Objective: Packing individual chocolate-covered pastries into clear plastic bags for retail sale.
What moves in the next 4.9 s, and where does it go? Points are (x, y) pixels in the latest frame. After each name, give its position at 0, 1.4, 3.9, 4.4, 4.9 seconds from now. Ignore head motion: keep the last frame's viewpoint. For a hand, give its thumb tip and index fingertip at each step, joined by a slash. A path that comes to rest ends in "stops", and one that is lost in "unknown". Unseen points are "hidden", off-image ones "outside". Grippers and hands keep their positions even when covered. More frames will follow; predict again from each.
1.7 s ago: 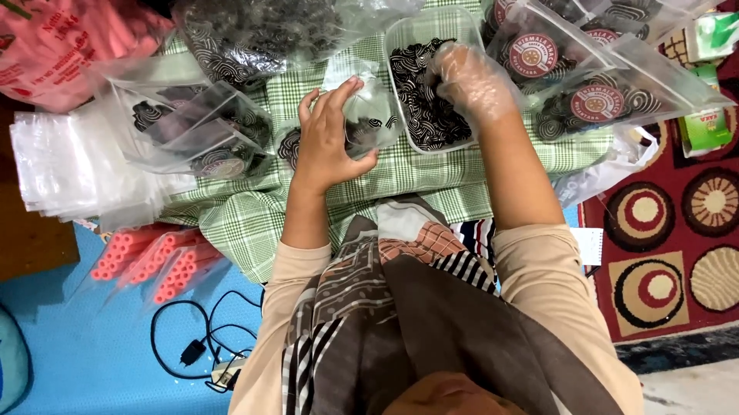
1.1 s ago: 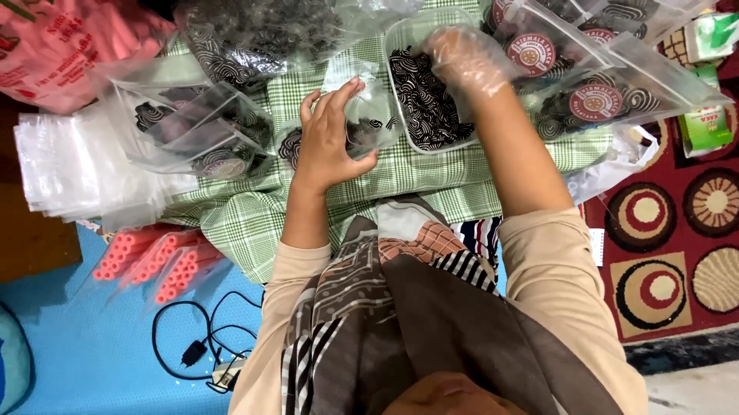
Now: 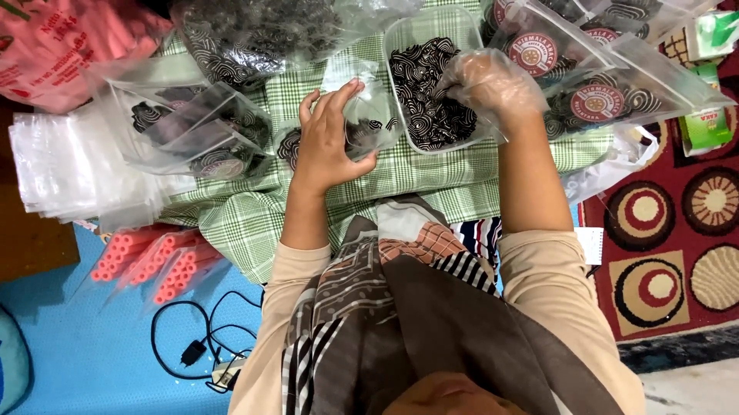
clear plastic tub of swirl pastries: (435, 81) (435, 81) (435, 37) (425, 30) (425, 30)
clear zip pouch of swirl pastries: (344, 133) (346, 133) (317, 113) (336, 98) (338, 77)
left hand: (375, 147)/(356, 84) (374, 149)/(355, 86) (360, 125)/(261, 84) (355, 145)/(312, 86) (363, 125)/(329, 82)
right hand: (453, 94)/(445, 89) (432, 133)/(425, 111) (419, 94)/(423, 92) (345, 152)/(349, 101) (348, 142)/(348, 103)

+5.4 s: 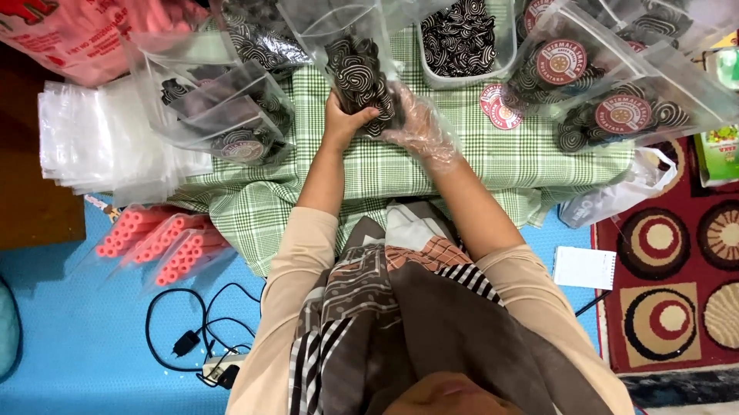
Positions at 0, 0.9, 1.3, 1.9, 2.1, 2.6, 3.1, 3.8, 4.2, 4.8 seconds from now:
clear zip pouch of swirl pastries: (357, 71) (369, 74) (368, 73) (369, 74) (369, 74) (372, 73) (368, 68) (379, 67) (377, 68) (384, 61)
round red and white label: (500, 106) (500, 106) (500, 106) (500, 106) (500, 106) (500, 106) (500, 106) (500, 106) (500, 106) (489, 93)
left hand: (382, 113)/(357, 79) (374, 108)/(358, 74) (370, 105)/(358, 78) (376, 112)/(359, 81) (375, 116)/(360, 79) (370, 115)/(357, 80) (371, 108)/(353, 75) (360, 111)/(349, 79) (348, 111)/(336, 74) (388, 99)/(362, 61)
right hand: (369, 146)/(381, 83) (381, 126)/(377, 92) (380, 118)/(378, 85) (370, 122)/(375, 81) (386, 107)/(402, 68) (400, 107)/(402, 96) (402, 87)/(401, 87) (413, 87)/(407, 85) (410, 87)/(405, 87) (489, 113)/(498, 100)

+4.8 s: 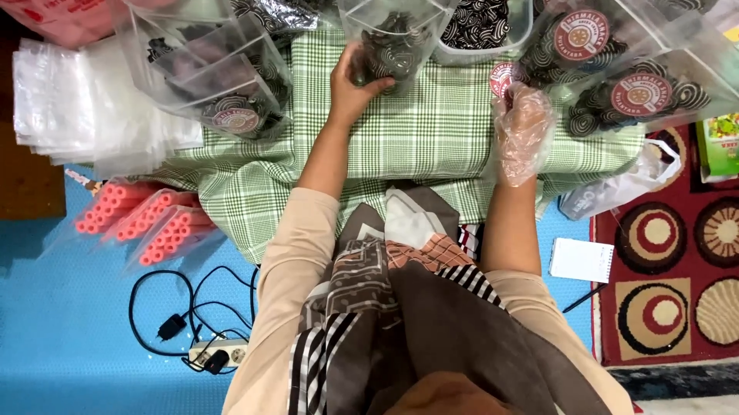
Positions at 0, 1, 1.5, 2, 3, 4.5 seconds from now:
clear zip pouch of swirl pastries: (393, 41) (392, 47) (392, 47) (392, 47) (373, 79) (380, 127)
round red and white label: (505, 81) (400, 106) (393, 110) (400, 113) (447, 79) (417, 126)
left hand: (395, 83)/(369, 40) (380, 104)/(380, 92) (385, 115)/(374, 89) (386, 103)/(381, 92) (369, 100)/(362, 52) (369, 143)/(383, 101)
right hand: (500, 102)/(512, 88) (416, 115)/(410, 115) (410, 113)/(410, 114) (412, 106)/(415, 104) (452, 85)/(464, 84) (454, 132)/(442, 119)

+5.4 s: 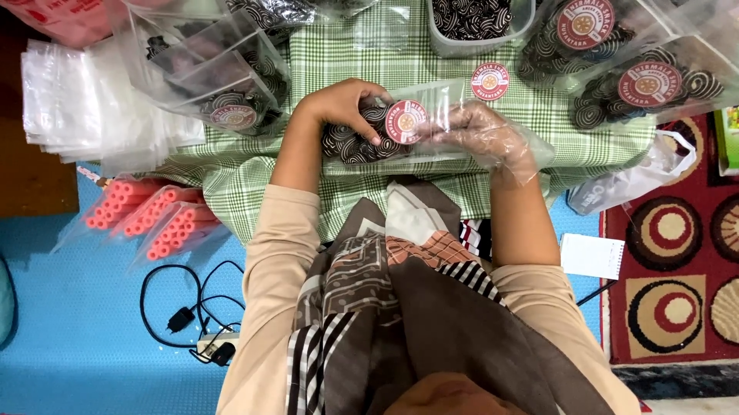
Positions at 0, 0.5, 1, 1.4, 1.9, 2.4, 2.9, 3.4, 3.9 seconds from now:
clear zip pouch of swirl pastries: (383, 127) (383, 130) (384, 129) (384, 131) (385, 133) (384, 132) (383, 132) (402, 102) (393, 121)
round red and white label: (406, 122) (407, 130) (407, 131) (401, 134) (392, 142) (390, 141) (389, 138) (407, 102) (392, 118)
left hand: (374, 144)/(388, 108) (377, 147)/(391, 111) (376, 146)/(391, 109) (376, 146)/(393, 109) (379, 147)/(388, 117) (379, 143)/(387, 117) (379, 142)/(390, 113) (396, 113)/(393, 80) (377, 67)/(382, 53)
right hand: (432, 141)/(424, 148) (431, 147)/(425, 152) (431, 135)/(424, 134) (426, 135)/(418, 136) (424, 139)/(410, 142) (425, 136)/(410, 141) (427, 133)/(412, 136) (450, 67)/(435, 47) (404, 58)/(400, 54)

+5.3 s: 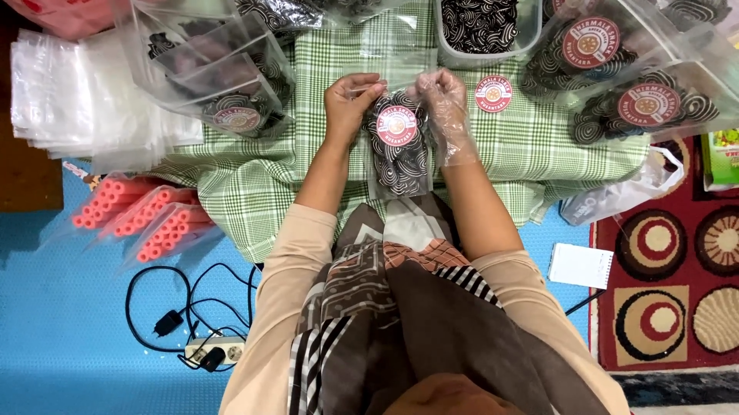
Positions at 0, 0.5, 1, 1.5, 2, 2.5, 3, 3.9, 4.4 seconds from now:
right hand: (416, 80)/(422, 84) (417, 79)/(423, 82) (412, 86)/(418, 85) (405, 97)/(413, 94) (410, 91)/(421, 90) stops

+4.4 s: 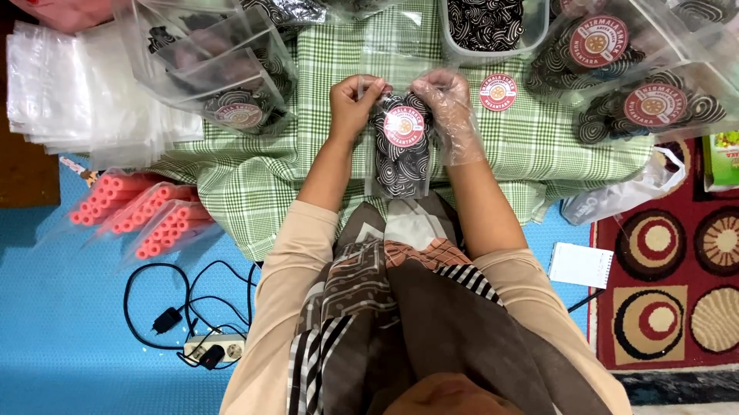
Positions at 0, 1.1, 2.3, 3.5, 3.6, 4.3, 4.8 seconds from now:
left hand: (382, 84)/(382, 84) (388, 93)/(386, 87) (393, 102)/(393, 95) (392, 102)/(391, 96) (392, 103)/(391, 97) (387, 96)/(385, 94) (384, 93)/(380, 89)
right hand: (415, 87)/(430, 78) (411, 90)/(423, 87) (403, 101)/(409, 92) (398, 104)/(401, 93) (397, 103)/(400, 94) (406, 94)/(417, 92) (416, 85)/(424, 88)

